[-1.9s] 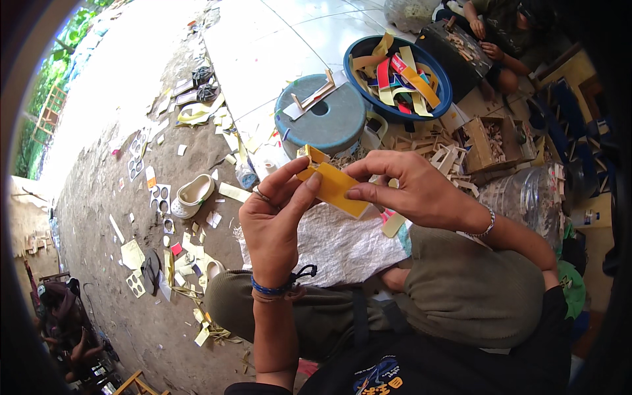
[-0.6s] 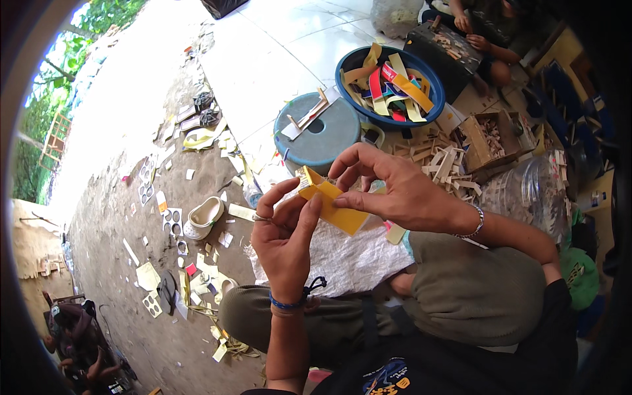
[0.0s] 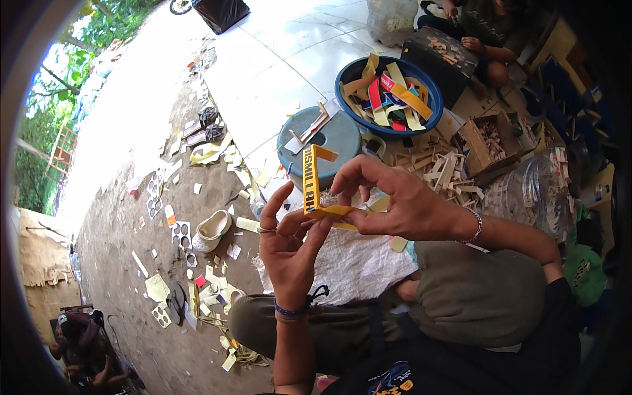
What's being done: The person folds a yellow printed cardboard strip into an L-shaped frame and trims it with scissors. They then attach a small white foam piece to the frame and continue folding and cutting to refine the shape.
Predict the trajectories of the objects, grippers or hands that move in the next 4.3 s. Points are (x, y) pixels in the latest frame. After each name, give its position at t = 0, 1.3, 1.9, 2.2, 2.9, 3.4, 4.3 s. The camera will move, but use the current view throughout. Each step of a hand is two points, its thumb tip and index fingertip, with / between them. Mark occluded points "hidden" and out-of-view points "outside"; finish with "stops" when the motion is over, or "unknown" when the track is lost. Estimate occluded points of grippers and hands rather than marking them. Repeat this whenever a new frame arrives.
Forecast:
yellow printed frame: (311, 180) (302, 186) (308, 181) (311, 183) (315, 187) (293, 181) (277, 189)
yellow sticker piece with white back: (339, 216) (341, 223) (344, 225) (344, 228) (338, 219) (327, 214) (319, 188)
left hand: (328, 225)/(286, 185) (318, 221)/(303, 207) (315, 219)/(300, 202) (316, 219)/(301, 202) (318, 217)/(302, 199) (303, 212)/(279, 193) (315, 221)/(286, 215)
right hand: (352, 221)/(337, 189) (345, 218)/(337, 187) (344, 218)/(334, 196) (345, 212)/(333, 197) (347, 226)/(331, 193) (347, 211)/(344, 180) (343, 208)/(333, 198)

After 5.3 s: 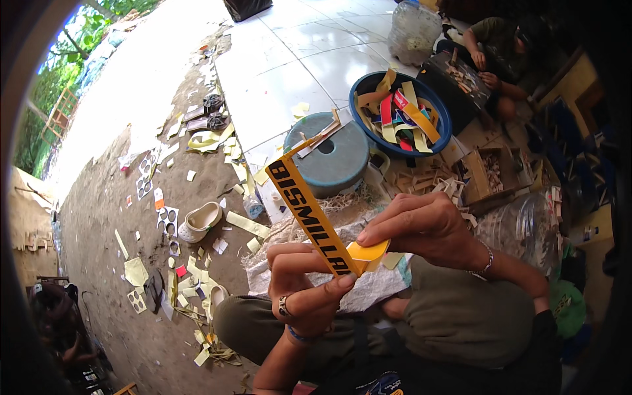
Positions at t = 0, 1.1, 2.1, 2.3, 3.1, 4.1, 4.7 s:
yellow printed frame: (310, 214) (318, 193) (335, 200) (337, 203) (333, 191) (315, 198) (322, 197)
yellow sticker piece with white back: (367, 252) (344, 218) (349, 233) (350, 233) (342, 209) (357, 228) (357, 234)
left hand: (360, 273)/(350, 282) (335, 239)/(276, 200) (332, 232)/(298, 202) (331, 232)/(301, 205) (339, 231)/(304, 202) (354, 248)/(330, 228) (358, 249)/(325, 225)
right hand: (382, 251)/(365, 239) (356, 239)/(340, 223) (360, 225)/(352, 214) (360, 222)/(350, 216) (360, 218)/(348, 205) (363, 234)/(350, 211) (367, 232)/(352, 212)

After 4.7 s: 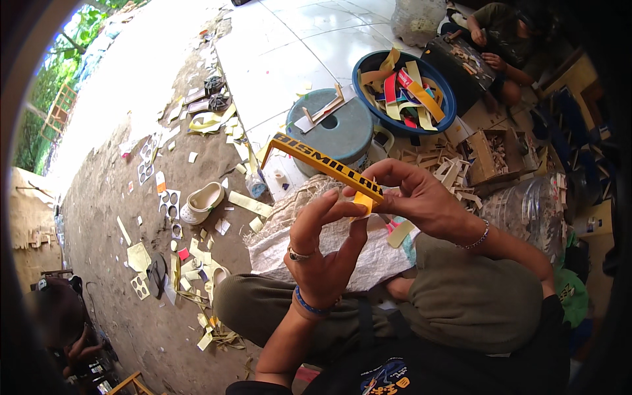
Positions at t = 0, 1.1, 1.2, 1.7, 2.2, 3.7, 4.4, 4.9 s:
yellow printed frame: (326, 166) (350, 163) (356, 164) (357, 166) (349, 166) (333, 187) (320, 184) (382, 243)
yellow sticker piece with white back: (362, 204) (362, 200) (365, 202) (368, 209) (370, 215) (368, 182) (355, 184) (369, 170)
left hand: (363, 221)/(329, 193) (355, 216)/(341, 188) (358, 218)/(344, 188) (361, 230)/(355, 198) (356, 230)/(357, 216) (351, 220)/(346, 219) (342, 219)/(336, 220) (373, 244)/(360, 233)
right hand: (373, 202)/(357, 183) (380, 188)/(367, 187) (380, 188)/(370, 193) (377, 205)/(370, 210) (377, 206)/(368, 208) (385, 152)/(376, 164) (371, 174)/(353, 180) (376, 173)/(373, 138)

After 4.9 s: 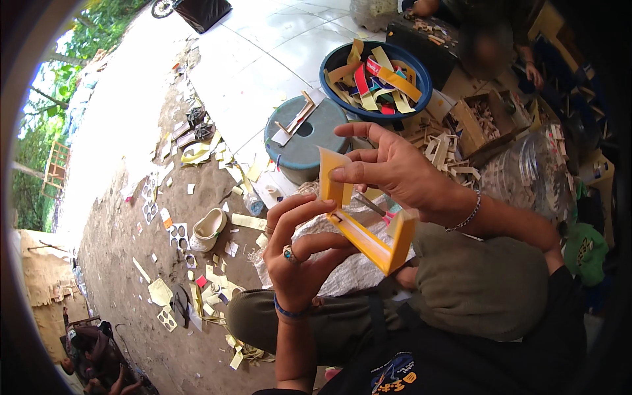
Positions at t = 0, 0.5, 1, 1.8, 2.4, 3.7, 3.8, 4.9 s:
yellow printed frame: (362, 242) (352, 244) (324, 246) (322, 241) (307, 251) (320, 279) (320, 280) (318, 284)
yellow sticker piece with white back: (334, 173) (323, 183) (309, 197) (294, 193) (289, 188) (323, 207) stops
pink-handled scissors: (384, 214) (384, 214) (384, 214) (389, 218) (397, 176) (363, 220) stops
left hand: (355, 244)/(337, 237) (335, 207)/(311, 186) (314, 211)/(306, 197) (304, 208)/(289, 187) (300, 209)/(277, 181) (318, 228)/(296, 188) stops
right hand: (338, 176)/(337, 139) (333, 191)/(327, 148) (360, 169)/(363, 159) (400, 232)/(406, 220) (405, 192)/(400, 187) (388, 260)/(389, 219) (387, 259)/(389, 219) (387, 261)/(393, 222)

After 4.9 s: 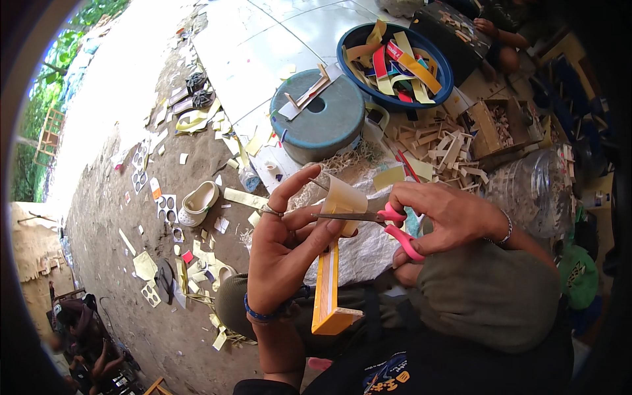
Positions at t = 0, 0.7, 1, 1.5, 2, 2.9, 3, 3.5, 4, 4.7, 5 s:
yellow printed frame: (326, 284) (324, 285) (324, 286) (325, 285) (326, 286) (313, 270) (299, 261) (308, 266) (347, 296) (352, 267) (351, 232)
yellow sticker piece with white back: (344, 200) (343, 201) (344, 202) (344, 202) (344, 203) (320, 196) (300, 183) (321, 192) (373, 229) (366, 218) (364, 199)
pink-handled scissors: (380, 218) (379, 219) (379, 220) (378, 219) (378, 220) (386, 198) (387, 193) (389, 211) (400, 221) stops
left hand: (337, 222)/(309, 170) (336, 225)/(308, 172) (335, 224)/(308, 171) (336, 225)/(309, 171) (337, 226)/(309, 171) (316, 212)/(287, 166) (300, 203)/(272, 166) (315, 210)/(289, 184) (356, 246)/(337, 200) (348, 243)/(333, 200) (341, 233)/(326, 191)
right hand: (400, 263)/(410, 220) (401, 260)/(411, 219) (402, 262)/(411, 219) (401, 261)/(409, 219) (402, 263)/(409, 220) (399, 243)/(398, 196) (399, 232)/(403, 192) (392, 206)/(393, 189) (380, 215)/(376, 193) (384, 203)/(388, 187) (392, 186)/(395, 178)

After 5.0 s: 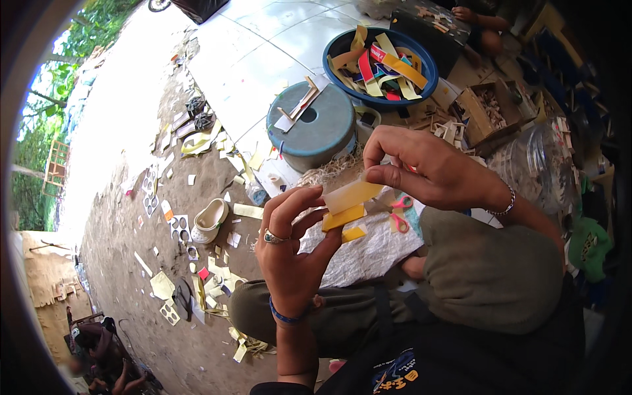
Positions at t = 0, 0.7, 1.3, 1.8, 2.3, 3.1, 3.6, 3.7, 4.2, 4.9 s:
yellow printed frame: (345, 225) (360, 261) (364, 238) (369, 242) (368, 242) (356, 247) (357, 259) (355, 259) (344, 261) (360, 243)
yellow sticker piece with white back: (352, 193) (349, 164) (340, 171) (337, 179) (344, 187) (336, 181) (348, 151) (342, 157) (338, 178) (335, 179)
left hand: (337, 228)/(316, 189) (347, 224)/(341, 209) (340, 209)/(324, 187) (343, 207)/(317, 180) (344, 211)/(333, 197) (341, 211)/(335, 187) (345, 216)/(331, 182) (342, 212)/(325, 180) (343, 210)/(326, 181) (341, 206)/(327, 185)
right hand: (375, 178)/(378, 170) (374, 152)/(367, 146) (364, 155)/(357, 155) (361, 164)/(359, 159) (364, 170)/(363, 162) (365, 174)/(363, 169) (365, 153)/(360, 143) (361, 164)/(353, 156) (358, 180)/(343, 160) (361, 182)/(345, 164)

